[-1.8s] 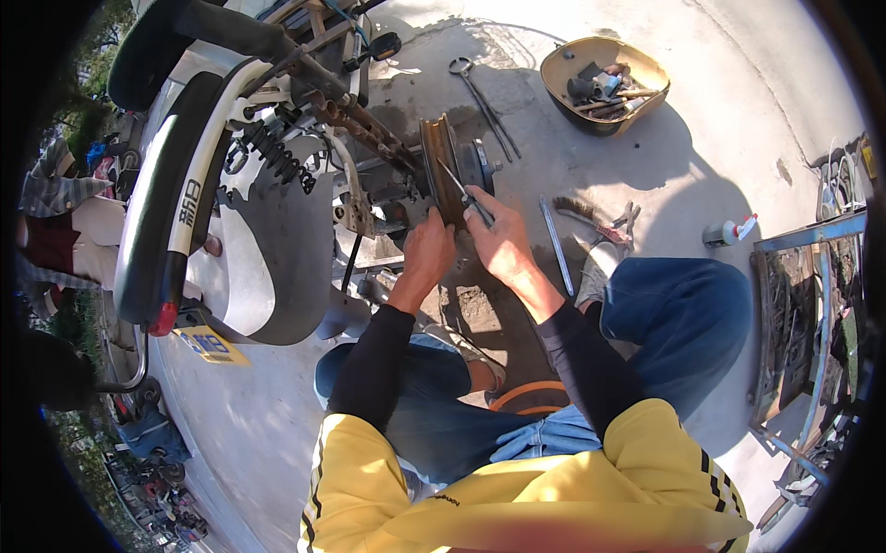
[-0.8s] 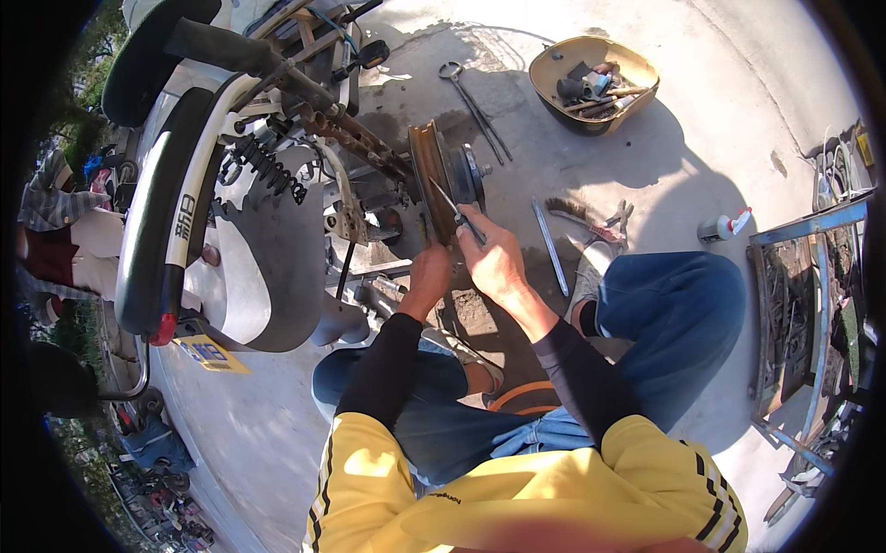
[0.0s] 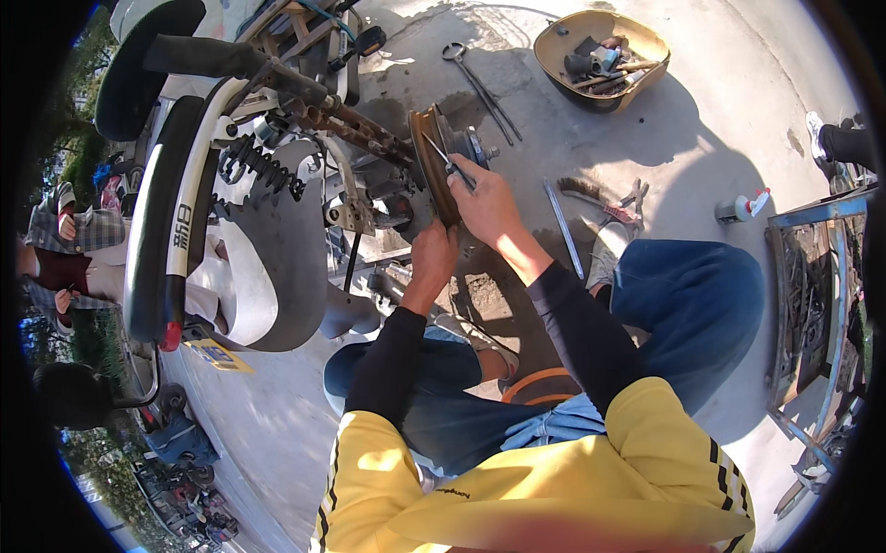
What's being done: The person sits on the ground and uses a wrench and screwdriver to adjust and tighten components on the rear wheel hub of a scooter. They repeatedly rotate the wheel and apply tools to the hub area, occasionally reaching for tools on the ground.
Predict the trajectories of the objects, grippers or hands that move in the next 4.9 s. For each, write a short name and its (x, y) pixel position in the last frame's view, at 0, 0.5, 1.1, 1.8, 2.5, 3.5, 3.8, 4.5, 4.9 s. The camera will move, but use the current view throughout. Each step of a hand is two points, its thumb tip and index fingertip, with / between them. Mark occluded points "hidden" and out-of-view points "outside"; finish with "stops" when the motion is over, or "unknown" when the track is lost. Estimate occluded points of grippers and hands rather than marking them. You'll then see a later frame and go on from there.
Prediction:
dark-handled screwdriver: (451, 163) (466, 199) (467, 207) (460, 200) (456, 162) (459, 188) (464, 192) (466, 200) (467, 215)
left hand: (455, 226)/(444, 229) (449, 212)/(439, 212) (462, 230)/(452, 229) (458, 227)/(445, 233) (457, 225)/(447, 227) (455, 225)/(443, 223) (458, 226)/(446, 222) (456, 230)/(446, 227) (460, 238)/(450, 233)
right hand: (453, 178)/(455, 162) (471, 212)/(473, 191) (470, 220)/(472, 195) (464, 216)/(467, 193) (459, 180)/(461, 163) (463, 206)/(463, 183) (466, 207)/(466, 180) (472, 223)/(472, 201) (469, 226)/(470, 200)

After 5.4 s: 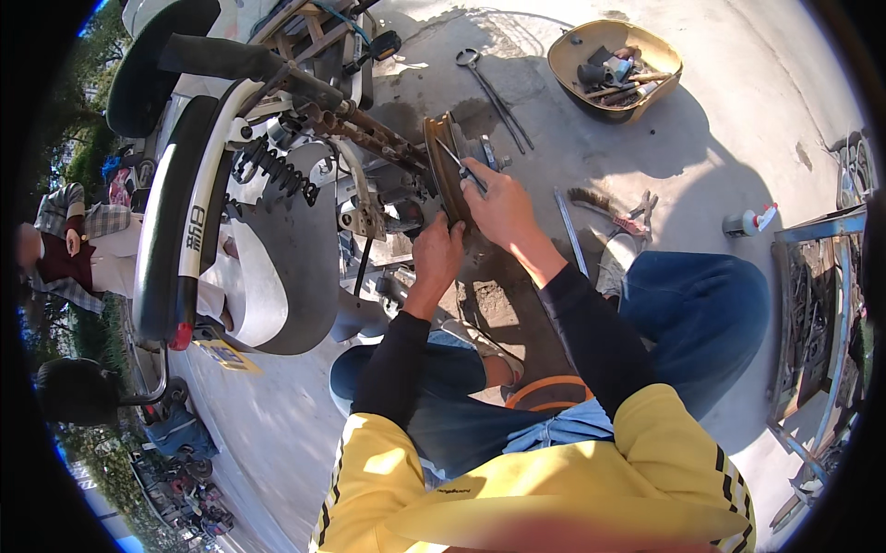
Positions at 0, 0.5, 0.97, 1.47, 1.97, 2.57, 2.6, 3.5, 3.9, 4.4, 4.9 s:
rusty scooter wheel rim: (447, 167) (450, 174) (448, 169) (459, 165) (454, 161) (469, 153) (469, 154) (467, 153) (464, 152) (462, 154) (471, 153)
dark-handled screwdriver: (462, 167) (467, 198) (457, 159) (471, 197) (462, 162) (466, 202) (464, 203) (467, 171) (468, 174) (464, 175) (478, 191)
left hand: (458, 225)/(447, 223) (468, 242)/(458, 240) (462, 225)/(450, 227) (471, 233)/(464, 234) (474, 216)/(467, 217) (489, 228)/(483, 218) (489, 228)/(482, 216) (485, 233)/(475, 229) (486, 231)/(476, 225) (488, 237)/(476, 225) (491, 236)/(485, 235)
right hand: (467, 185)/(469, 167) (468, 212)/(470, 187) (461, 182)/(465, 162) (473, 235)/(471, 198) (468, 216)/(469, 173) (454, 225)/(463, 193) (453, 225)/(463, 195) (459, 195)/(468, 171) (458, 192)/(471, 165) (451, 194)/(465, 170) (466, 203)/(476, 177)

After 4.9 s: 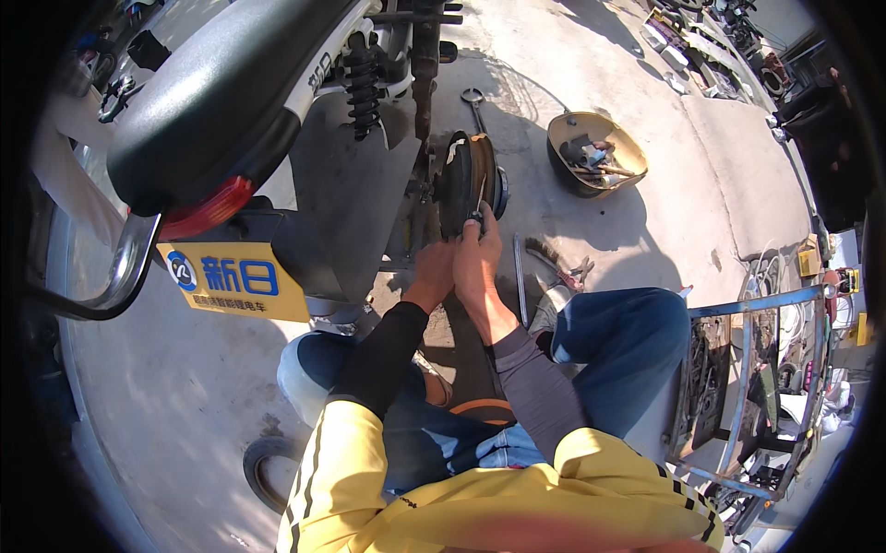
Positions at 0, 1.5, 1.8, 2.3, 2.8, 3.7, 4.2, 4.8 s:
dark-handled screwdriver: (479, 210) (501, 289) stops
wooden-handled wire brush: (548, 259) (542, 255) (542, 263) (519, 152) (494, 164) (489, 161) (486, 146) (493, 168)
left hand: (464, 256)/(456, 253) (451, 219)/(440, 203) (454, 226)/(443, 217) (450, 221)/(447, 213) (444, 223)/(453, 214) (465, 238)/(456, 242) stops
right hand: (472, 216)/(484, 197) (544, 270)/(550, 265) (557, 286)/(561, 277) (523, 188)/(533, 160) (490, 210)/(498, 174) (491, 213)/(497, 173) (491, 200)/(499, 161) (491, 207)/(496, 172)

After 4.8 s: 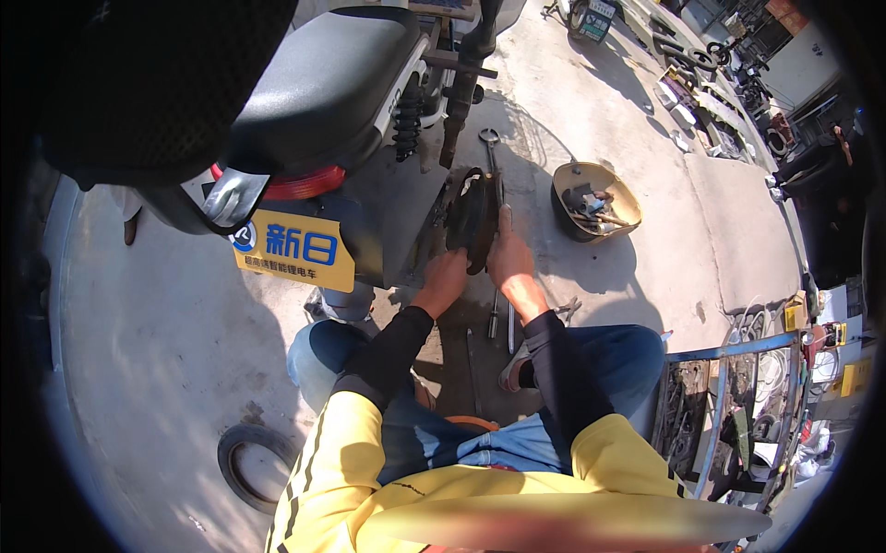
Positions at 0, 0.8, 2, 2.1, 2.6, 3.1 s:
wooden-handled wire brush: (504, 205) (504, 171) (505, 208) (500, 251) (503, 228) (512, 317)
left hand: (467, 263)/(459, 262) (475, 258)/(469, 253) (464, 249)/(469, 252) (466, 249)/(466, 256) (464, 242)/(467, 254) (490, 252)/(491, 220)
right hand: (497, 238)/(506, 208) (510, 199)/(515, 169) (498, 248)/(509, 218) (491, 289)/(503, 259) (486, 272)/(503, 242) (510, 341)/(522, 321)

